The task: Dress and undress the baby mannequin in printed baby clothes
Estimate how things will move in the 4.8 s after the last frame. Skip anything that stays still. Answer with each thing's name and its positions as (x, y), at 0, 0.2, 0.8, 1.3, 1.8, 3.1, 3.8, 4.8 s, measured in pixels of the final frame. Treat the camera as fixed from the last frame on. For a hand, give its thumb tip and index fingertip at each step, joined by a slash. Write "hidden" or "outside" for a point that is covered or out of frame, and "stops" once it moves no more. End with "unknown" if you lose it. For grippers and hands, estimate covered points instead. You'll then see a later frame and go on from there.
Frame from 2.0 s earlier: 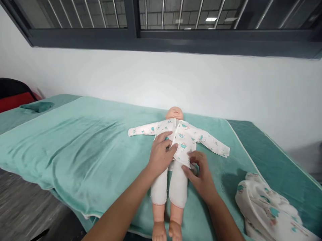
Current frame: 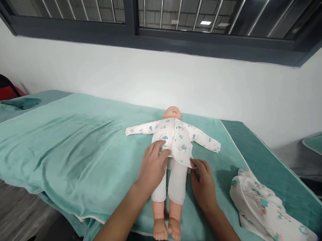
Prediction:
baby mannequin: (171, 163) (171, 163) (171, 163) (172, 149) stops
printed baby shirt: (175, 139) (175, 139) (174, 139) (176, 131) (176, 132) (176, 132) (174, 131) (175, 139)
left hand: (164, 155)/(171, 153) (160, 159)/(165, 158) (155, 140)/(156, 139) (163, 127)/(164, 125) (156, 133)/(156, 134) (128, 127)/(131, 122) (131, 123)/(131, 118) (132, 135)/(133, 129)
right hand: (193, 168)/(189, 160) (197, 171)/(193, 164) (193, 143)/(192, 147) (189, 131)/(186, 131) (189, 143)/(189, 139) unknown

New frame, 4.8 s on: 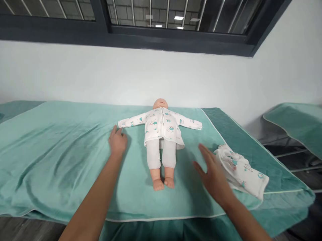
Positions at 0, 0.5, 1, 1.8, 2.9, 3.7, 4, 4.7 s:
printed baby pants: (241, 171) (218, 167) (164, 139) (157, 146) (154, 157) (150, 169) (156, 159) (160, 192)
left hand: (122, 134)/(123, 128) (143, 148)/(147, 143) (166, 168)/(164, 141) (155, 148)/(144, 114) (154, 127)/(149, 123) (160, 150)/(163, 143) (148, 132)/(156, 128) (167, 174)/(164, 172)
right hand: (194, 163)/(197, 146) (216, 167)/(219, 165) (181, 148)/(168, 138) (157, 151)/(153, 141) (166, 114)/(169, 129) (157, 137)/(153, 140) unknown

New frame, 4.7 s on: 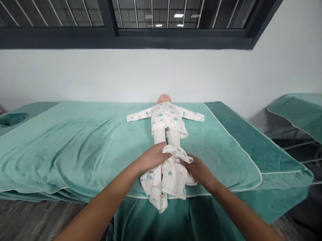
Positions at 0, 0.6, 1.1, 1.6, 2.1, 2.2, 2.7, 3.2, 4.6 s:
printed baby pants: (168, 175) (170, 175) (170, 155) (168, 146) (166, 147) (165, 147) (162, 147) (165, 147) (167, 143)
left hand: (174, 153)/(171, 153) (180, 154)/(177, 154) (176, 134)/(174, 133) (163, 124)/(168, 122) (164, 133)/(160, 130) (164, 131)/(160, 130) (168, 127)/(163, 130) (169, 130)/(164, 130) (164, 123)/(166, 127)
right hand: (179, 158)/(181, 162) (186, 152)/(186, 156) (187, 135)/(188, 139) (184, 127)/(185, 128) (178, 134)/(175, 128) (170, 135)/(168, 129) (168, 129)/(169, 129) (166, 125)/(164, 126) (165, 129)/(164, 124)

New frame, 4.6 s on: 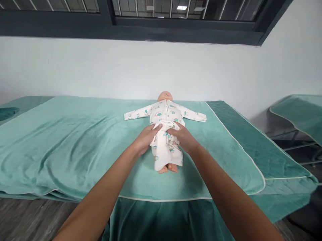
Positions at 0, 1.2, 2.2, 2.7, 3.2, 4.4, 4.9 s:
printed baby pants: (167, 145) (175, 171) (162, 160) (162, 149) (161, 149) (160, 151) (163, 151)
left hand: (164, 124)/(166, 128) (165, 172)/(164, 175) (147, 140)/(147, 145) (150, 122)/(150, 126) (152, 147)/(150, 154) (144, 131)/(147, 136) (162, 131)/(163, 121)
right hand: (165, 130)/(164, 124) (169, 153)/(166, 150) (161, 153)/(161, 148) (164, 138)/(163, 138) (164, 137)/(162, 136) (163, 143)/(163, 141) (170, 127)/(171, 128)

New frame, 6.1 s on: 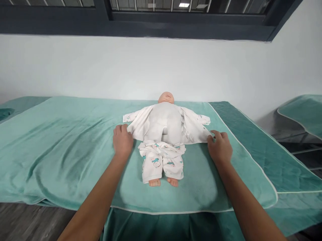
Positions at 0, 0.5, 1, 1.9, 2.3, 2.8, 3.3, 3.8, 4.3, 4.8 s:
left hand: (129, 132)/(129, 126) (145, 138)/(145, 141) (146, 139)/(142, 144) (146, 138)/(143, 143) (146, 138)/(144, 141) (144, 136)/(143, 139) (146, 148)/(148, 144) (146, 145)/(143, 145) (146, 142)/(144, 142) (146, 140)/(145, 142)
right hand: (210, 135)/(210, 131) (197, 139)/(196, 140) (194, 139)/(201, 148) (196, 139)/(202, 148) (197, 139)/(202, 147) (194, 141)/(195, 145) (183, 150)/(182, 147) stops

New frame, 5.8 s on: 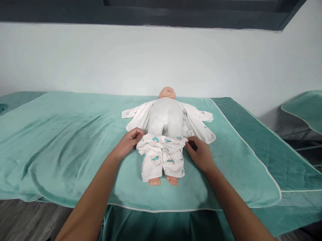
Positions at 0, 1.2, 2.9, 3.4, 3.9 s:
printed baby pants: (162, 155) (166, 146) stops
left hand: (145, 135)/(144, 137) (149, 116)/(147, 117) (152, 112)/(150, 116) unknown
right hand: (186, 142)/(186, 142) (182, 116)/(184, 118) (175, 113)/(174, 112) (173, 117)/(173, 113) unknown

